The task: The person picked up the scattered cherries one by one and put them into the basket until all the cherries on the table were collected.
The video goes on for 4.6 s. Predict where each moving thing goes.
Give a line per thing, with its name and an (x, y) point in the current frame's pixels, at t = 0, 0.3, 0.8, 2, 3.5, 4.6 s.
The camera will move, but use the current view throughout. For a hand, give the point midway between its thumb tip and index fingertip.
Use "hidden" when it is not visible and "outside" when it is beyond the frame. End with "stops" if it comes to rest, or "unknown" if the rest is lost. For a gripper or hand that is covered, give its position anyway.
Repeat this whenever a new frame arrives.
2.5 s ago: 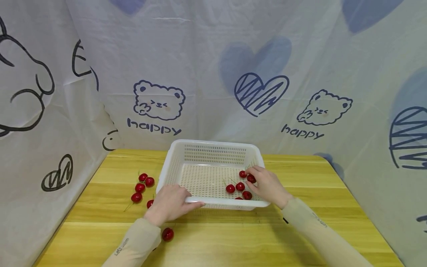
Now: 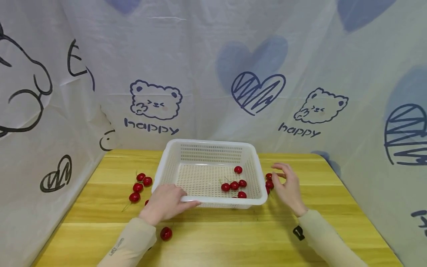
red cherry: (268, 190) (268, 190) (268, 190) hidden (273, 192) (281, 199)
right hand: (268, 167) (274, 167) (273, 171) (252, 181) (266, 190) (273, 196)

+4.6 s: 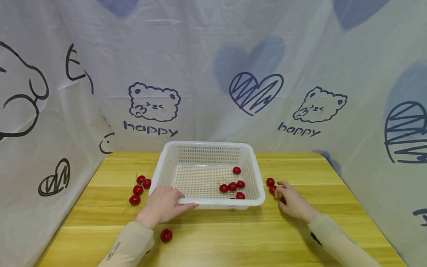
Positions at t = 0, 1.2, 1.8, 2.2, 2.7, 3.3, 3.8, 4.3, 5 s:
red cherry: (282, 199) (284, 199) (285, 198) (287, 196) (290, 193) (291, 190) (290, 189) (284, 183) (260, 173)
red cherry: (273, 190) (273, 190) (274, 195) (276, 197) (281, 196) (284, 189) stops
right hand: (274, 196) (276, 199) (275, 196) (276, 194) (279, 190) (280, 187) (280, 185) (274, 180) (252, 170)

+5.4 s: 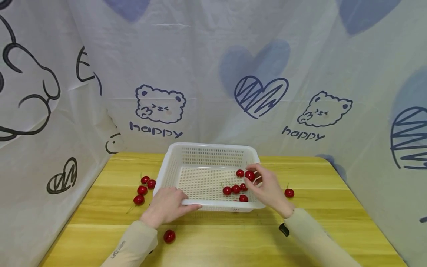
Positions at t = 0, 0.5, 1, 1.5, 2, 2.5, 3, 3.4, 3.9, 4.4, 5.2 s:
red cherry: (250, 176) (242, 182) (233, 194) stops
right hand: (242, 172) (235, 178) (234, 180) (237, 179) (249, 177) (259, 176) (269, 176) (280, 178) (282, 184) (281, 190) (279, 194)

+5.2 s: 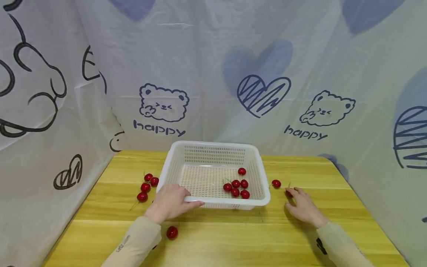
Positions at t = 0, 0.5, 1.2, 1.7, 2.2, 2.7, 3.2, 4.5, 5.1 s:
red cherry: (289, 193) (289, 193) (290, 199) (289, 204) (287, 200) (283, 190) (278, 180) (244, 181) (233, 183)
right hand: (280, 192) (279, 191) (279, 196) (280, 201) (278, 198) (274, 188) (270, 178) (237, 179) (228, 181)

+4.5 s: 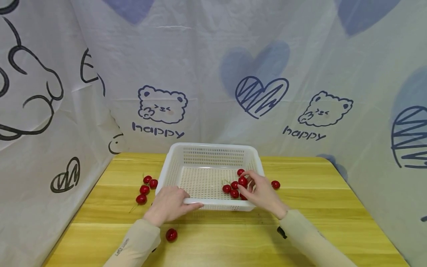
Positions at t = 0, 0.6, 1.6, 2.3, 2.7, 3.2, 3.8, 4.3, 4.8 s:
red cherry: (243, 182) (231, 184) hidden hidden hidden hidden hidden hidden hidden
red cherry: (276, 185) (276, 185) (276, 185) (276, 185) (276, 185) (276, 185) (271, 184) (272, 188) (273, 194)
right hand: (236, 180) (227, 183) (226, 183) (257, 176) (272, 173) (264, 177) (257, 185) (261, 189) (265, 195)

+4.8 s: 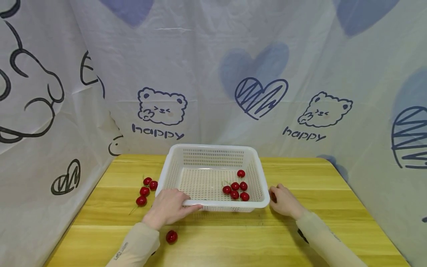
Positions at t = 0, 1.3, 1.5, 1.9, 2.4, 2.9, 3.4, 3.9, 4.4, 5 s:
red cherry: (273, 195) (284, 190) (284, 185) (277, 177) (258, 173) (239, 172) (226, 174) (220, 176) stops
right hand: (265, 196) (273, 187) (273, 182) (267, 173) (248, 168) (229, 168) (218, 170) (212, 173) (212, 175) (213, 178)

